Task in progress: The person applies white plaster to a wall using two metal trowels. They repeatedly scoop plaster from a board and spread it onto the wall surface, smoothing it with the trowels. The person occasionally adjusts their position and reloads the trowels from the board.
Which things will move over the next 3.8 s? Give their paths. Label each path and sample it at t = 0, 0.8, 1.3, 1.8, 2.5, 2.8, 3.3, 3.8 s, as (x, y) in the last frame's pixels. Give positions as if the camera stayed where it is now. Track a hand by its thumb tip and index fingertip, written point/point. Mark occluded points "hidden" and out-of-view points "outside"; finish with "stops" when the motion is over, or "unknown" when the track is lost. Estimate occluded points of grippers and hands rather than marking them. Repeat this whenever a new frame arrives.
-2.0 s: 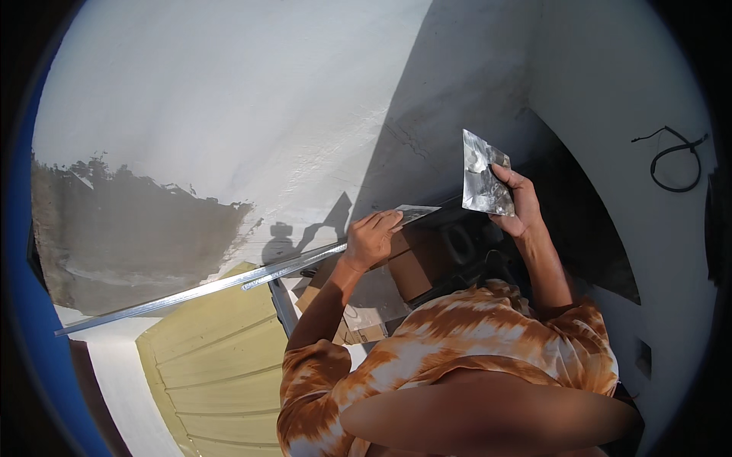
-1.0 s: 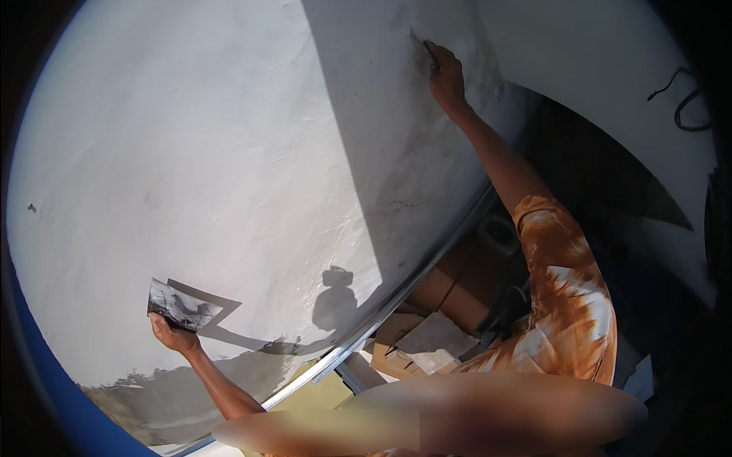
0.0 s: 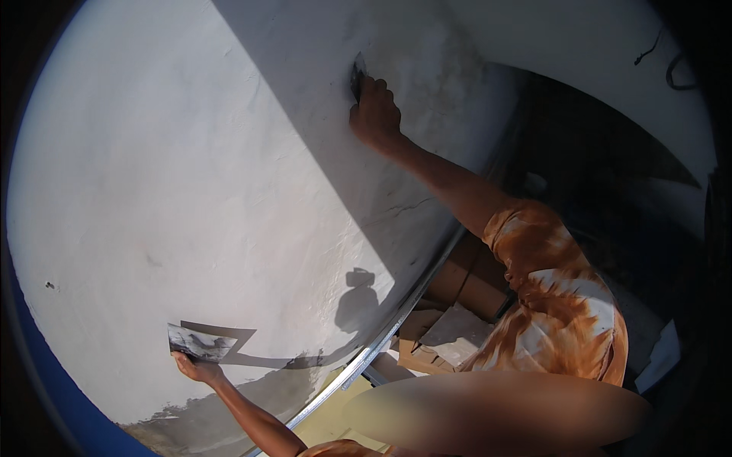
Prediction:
wide metal trowel: (200, 343) (197, 335) (197, 333) (197, 331) (195, 328) (194, 325) stops
small metal trowel: (358, 77) (401, 59) (349, 49) (363, 100) (412, 93) (347, 83) (339, 74) (369, 109)
left hand: (175, 354)/(174, 337) (174, 346)/(174, 329) (173, 343)/(175, 326) (171, 342)/(172, 325) (171, 339)/(171, 324) (170, 337)/(174, 324) (170, 332)/(172, 318) (168, 331)/(169, 317)
right hand: (369, 101)/(375, 85) (397, 82)/(401, 70) (366, 78)/(363, 51) (379, 109)/(360, 88) (409, 105)/(407, 89) (356, 108)/(359, 92) (352, 99)/(354, 79) (378, 119)/(372, 101)

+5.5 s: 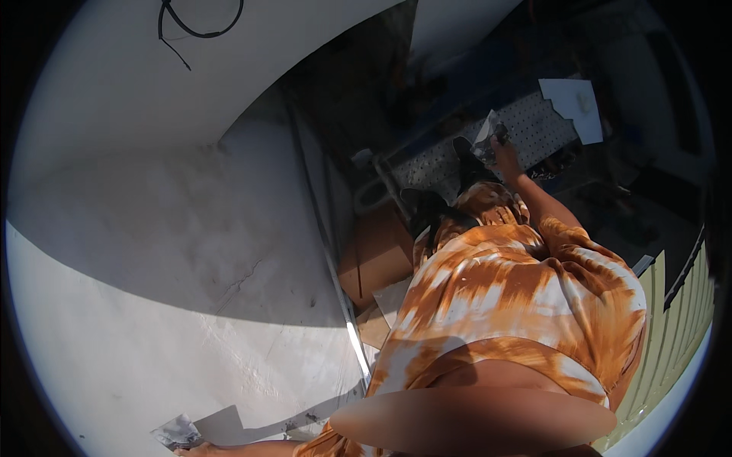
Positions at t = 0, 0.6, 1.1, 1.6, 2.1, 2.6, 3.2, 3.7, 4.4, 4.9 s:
wide metal trowel: (176, 433) (479, 85) (472, 76) (474, 80) (529, 33) (525, 25) (530, 19) (544, 28) (533, 29) (538, 31)
small metal trowel: (489, 134) (522, 95) (572, 120) (557, 94) (554, 58) (537, 41) (550, 42) (545, 43) (549, 35) (549, 35)
left hand: (185, 437)/(183, 426) (473, 91)/(482, 87) (463, 61)/(462, 62) (465, 67)/(471, 69) (525, 28)/(519, 24) (518, 23)/(515, 18) (525, 20)/(524, 13) (534, 25)/(534, 15) (529, 25)/(536, 24) (533, 24)/(540, 22)
right hand: (494, 138)/(491, 140) (535, 118)/(522, 99) (570, 119)/(569, 115) (562, 94)/(564, 89) (557, 59)/(555, 55) (538, 43)/(535, 40) (556, 40)/(551, 42) (538, 41)/(541, 32) (544, 41)/(551, 34) (538, 40)/(549, 34)

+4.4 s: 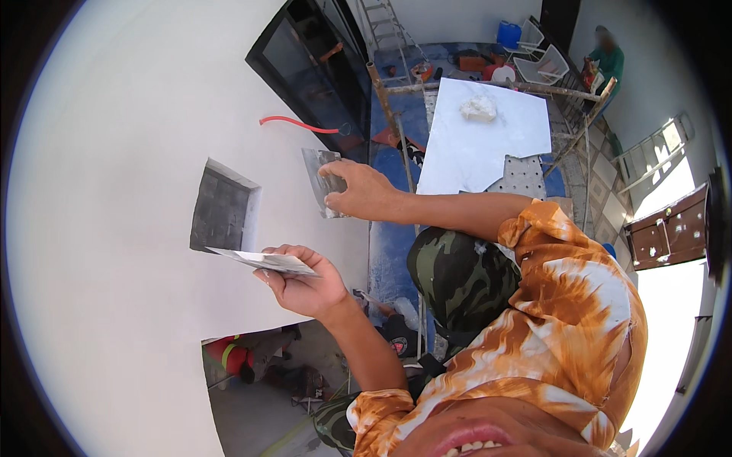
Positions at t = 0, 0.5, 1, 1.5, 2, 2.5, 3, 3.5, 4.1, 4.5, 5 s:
wide metal trowel: (267, 262) (290, 227) (282, 223) (270, 270) (245, 326) (248, 316) (245, 306) (210, 371) (334, 306) (421, 217) (423, 231)
small metal trowel: (324, 182) (322, 186) (322, 183) (378, 172) (401, 208) (413, 215) (476, 216) (506, 153) (549, 152) (548, 165) (551, 170)
left hand: (253, 269)/(254, 248) (266, 243)/(269, 213) (261, 240)/(264, 215) (266, 278)/(266, 269) (233, 324)/(232, 321) (242, 317)/(242, 311) (236, 305)/(241, 297) (200, 370)/(203, 359) (314, 302)/(325, 290) (399, 211)/(408, 208) (403, 222)/(412, 223)
right hand: (330, 209)/(327, 172) (323, 229)/(321, 182) (334, 233)/(324, 184) (382, 216)/(382, 164) (443, 248)/(403, 198) (419, 246)/(415, 208) (477, 198)/(484, 207) (511, 149)/(518, 127) (554, 145)/(557, 148) (555, 159)/(554, 160) (556, 165)/(556, 168)

